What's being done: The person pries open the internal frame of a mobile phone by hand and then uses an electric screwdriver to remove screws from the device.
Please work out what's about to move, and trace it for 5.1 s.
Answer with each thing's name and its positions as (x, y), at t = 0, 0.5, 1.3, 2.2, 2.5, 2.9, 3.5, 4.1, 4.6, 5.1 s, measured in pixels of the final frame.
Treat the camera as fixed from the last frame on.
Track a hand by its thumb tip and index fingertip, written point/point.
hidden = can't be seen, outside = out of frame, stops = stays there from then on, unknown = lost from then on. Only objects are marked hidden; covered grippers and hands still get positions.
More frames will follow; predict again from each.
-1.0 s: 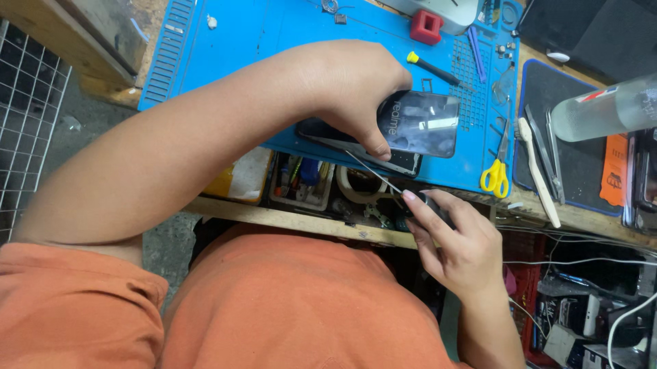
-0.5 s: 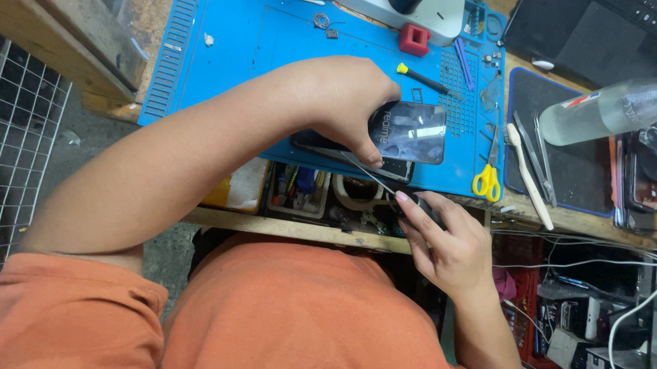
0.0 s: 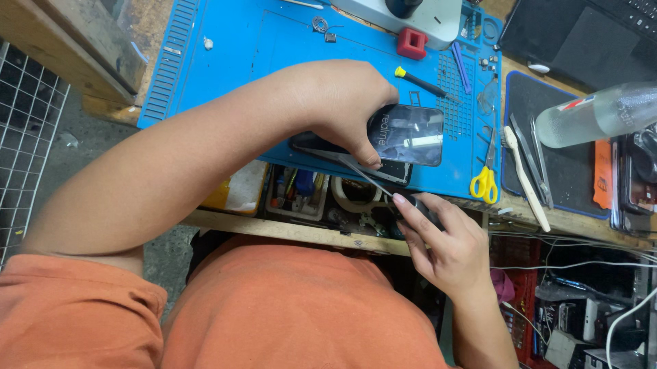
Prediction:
black electric screwdriver: (418, 207) (416, 205) (416, 208) (405, 204) (398, 201) (396, 201) (396, 201) (433, 224) (525, 241) (550, 233)
right hand: (403, 226)/(397, 198) (402, 223)/(397, 195) (400, 224)/(395, 196) (391, 221)/(381, 191) (386, 220)/(374, 191) (384, 220)/(369, 188) (384, 219)/(369, 188) (414, 240)/(409, 209) (504, 246)/(522, 214) (521, 230)/(557, 207)

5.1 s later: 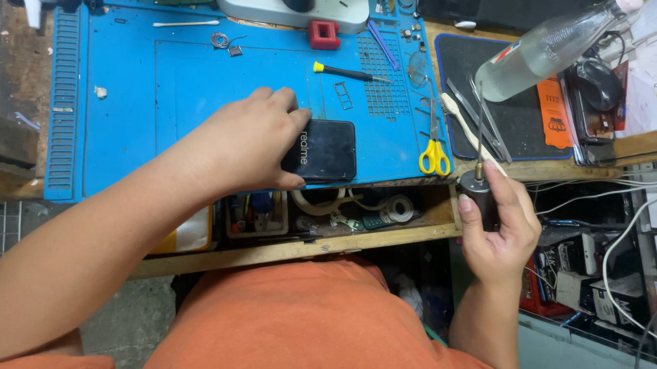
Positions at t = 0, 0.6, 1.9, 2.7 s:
black realme phone with loose back cover: (303, 151) (302, 152) (286, 134) (284, 143)
black electric screwdriver: (479, 195) (468, 184) (490, 9) outside
left hand: (295, 187)/(296, 121) (293, 190)/(298, 119) (279, 140)/(296, 108) (280, 148)/(298, 116)
right hand: (463, 194)/(488, 164) (452, 193)/(474, 157) (477, 18)/outside (350, 141)/(335, 123)

